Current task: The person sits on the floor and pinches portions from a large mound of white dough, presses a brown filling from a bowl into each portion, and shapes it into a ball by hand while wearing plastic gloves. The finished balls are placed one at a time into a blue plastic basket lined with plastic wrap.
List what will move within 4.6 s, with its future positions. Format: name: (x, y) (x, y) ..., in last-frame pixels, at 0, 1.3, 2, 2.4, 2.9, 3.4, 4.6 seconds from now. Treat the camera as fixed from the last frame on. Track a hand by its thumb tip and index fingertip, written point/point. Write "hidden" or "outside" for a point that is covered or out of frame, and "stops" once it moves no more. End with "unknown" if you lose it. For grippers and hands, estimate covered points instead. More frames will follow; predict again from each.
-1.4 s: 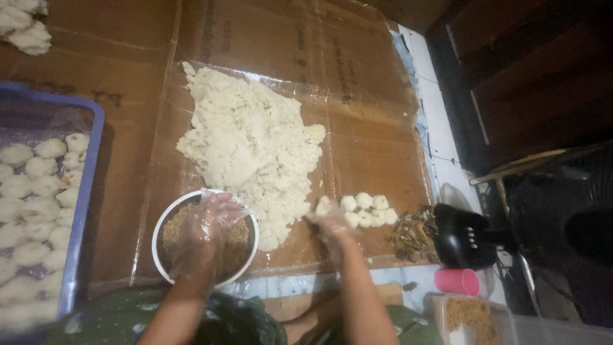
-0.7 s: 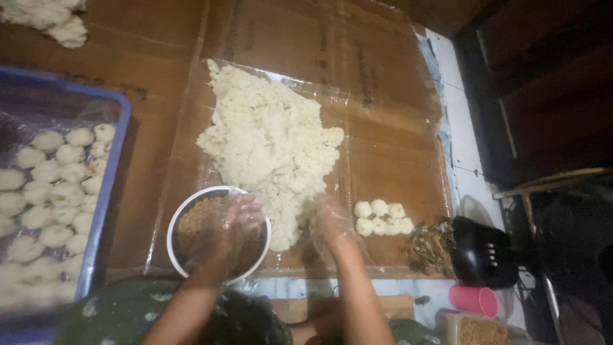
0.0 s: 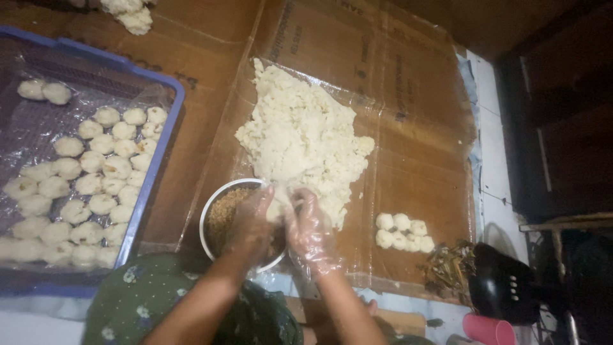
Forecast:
left hand: (279, 203)/(268, 182) (278, 215)/(270, 191) (274, 202)/(285, 194) (274, 205)/(274, 192) (269, 207)/(275, 199) (272, 205)/(275, 193) (283, 214)/(282, 218)
right hand: (289, 209)/(297, 192) (275, 212)/(275, 200) (283, 214)/(284, 210) (286, 211)/(289, 216) (280, 211)/(288, 196) (281, 212)/(289, 197) (291, 202)/(289, 214)

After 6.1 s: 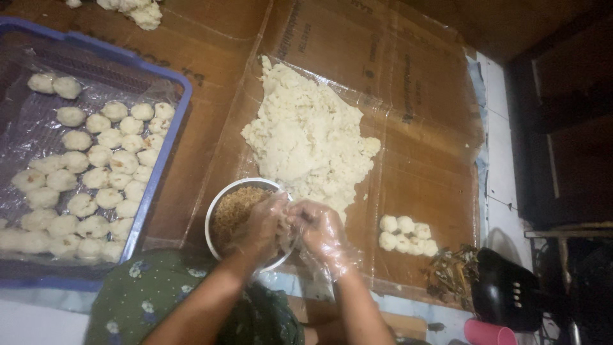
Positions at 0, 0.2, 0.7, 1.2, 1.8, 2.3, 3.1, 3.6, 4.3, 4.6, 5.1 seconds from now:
white dough ball: hidden hidden hidden (294, 209) (301, 209) (306, 209) (278, 210) (274, 212) hidden hidden hidden
left hand: (282, 197)/(292, 206) (294, 210)/(287, 210) (288, 204)/(287, 196) (283, 195)/(290, 194) (254, 189)/(284, 202) (274, 198)/(296, 200) (264, 188)/(283, 204) (265, 202)/(287, 212) (251, 187)/(272, 196) (253, 189)/(270, 204) (265, 190)/(280, 200)
right hand: (288, 219)/(287, 215) (286, 219)/(294, 221) (266, 222)/(257, 195) (299, 198)/(298, 185) (269, 219)/(270, 199) (318, 188)/(301, 192) (324, 210)/(324, 212) (279, 223)/(270, 211) (434, 197)/(432, 201) (426, 236)/(424, 228) (400, 224)/(403, 208)

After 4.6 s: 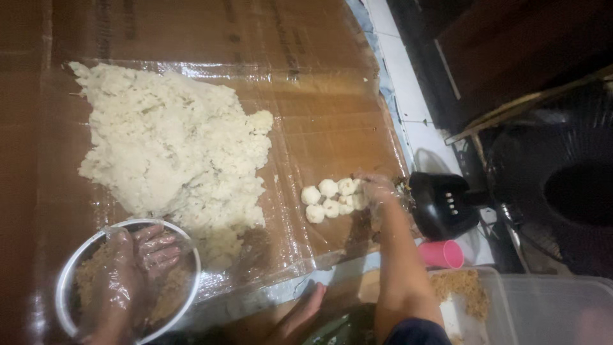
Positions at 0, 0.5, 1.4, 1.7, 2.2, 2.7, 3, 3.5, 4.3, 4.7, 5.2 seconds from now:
left hand: (121, 231)/(162, 234) (141, 224)/(174, 224) outside outside outside outside outside outside outside outside outside
right hand: (359, 183)/(355, 177) (330, 183)/(328, 166) (164, 188)/(161, 170) outside outside (43, 260)/(46, 253) outside outside outside outside outside

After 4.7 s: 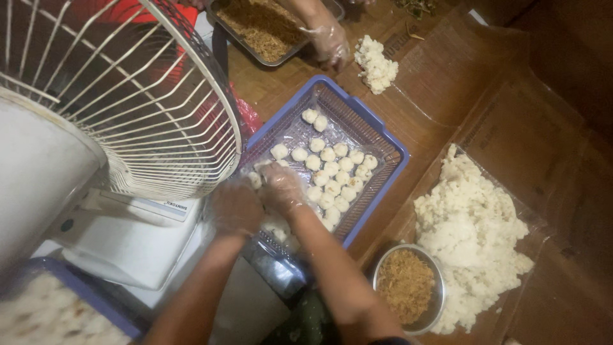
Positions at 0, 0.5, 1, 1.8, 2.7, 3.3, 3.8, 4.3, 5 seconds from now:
left hand: (256, 191)/(249, 189) (254, 198)/(250, 197) (250, 201)/(244, 201) (241, 186)/(241, 182) (246, 190)/(244, 182) (244, 193)/(245, 190) (247, 190)/(247, 190) (252, 193)/(252, 190) (254, 193)/(253, 187)
right hand: (256, 186)/(260, 176) (256, 177)/(255, 162) (245, 181)/(243, 170) (290, 162)/(284, 160) (310, 212)/(307, 208) (294, 182)/(285, 176) (286, 175)/(285, 169) (276, 170)/(274, 155) (256, 179)/(260, 164)

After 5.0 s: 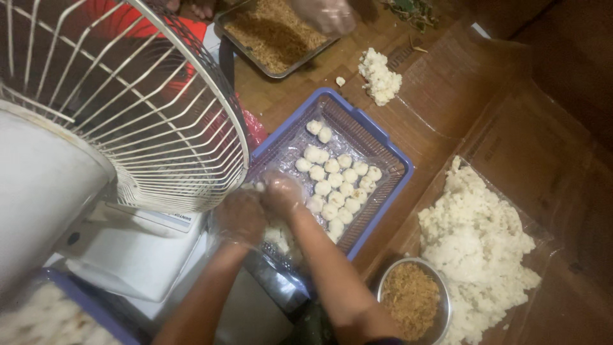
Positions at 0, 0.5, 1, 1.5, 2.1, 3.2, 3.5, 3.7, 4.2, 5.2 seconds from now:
white dough ball: (303, 165) (290, 169) hidden hidden hidden hidden hidden hidden hidden hidden
left hand: (258, 204)/(257, 198) (257, 201)/(253, 197) (255, 200)/(253, 193) (254, 209)/(248, 204) (252, 206)/(249, 202) (253, 210)/(248, 207) (250, 204)/(247, 207) (251, 203)/(247, 205) (253, 204)/(248, 206) (251, 211)/(248, 212)
right hand: (260, 189)/(264, 175) (282, 174)/(285, 160) (254, 195)/(255, 180) (322, 197)/(316, 192) (331, 195)/(320, 184) (290, 177)/(287, 178) (306, 161)/(300, 152) (312, 158)/(298, 142) (271, 165)/(270, 156) (333, 202)/(331, 199)

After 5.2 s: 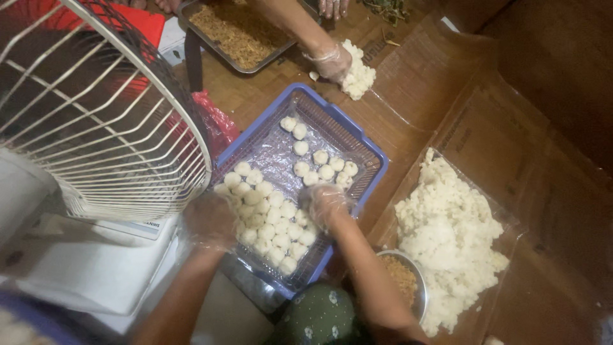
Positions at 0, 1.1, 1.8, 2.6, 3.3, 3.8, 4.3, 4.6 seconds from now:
white dough ball: (321, 157) (321, 157) (321, 157) (321, 157) (311, 160) (304, 161) hidden hidden
right hand: (311, 198)/(309, 195) (314, 188)/(310, 179) (279, 173)/(278, 164) (280, 156)/(279, 148) (312, 158)/(313, 150) (298, 163)/(300, 150) (258, 162)/(258, 156) (260, 170)/(258, 153)

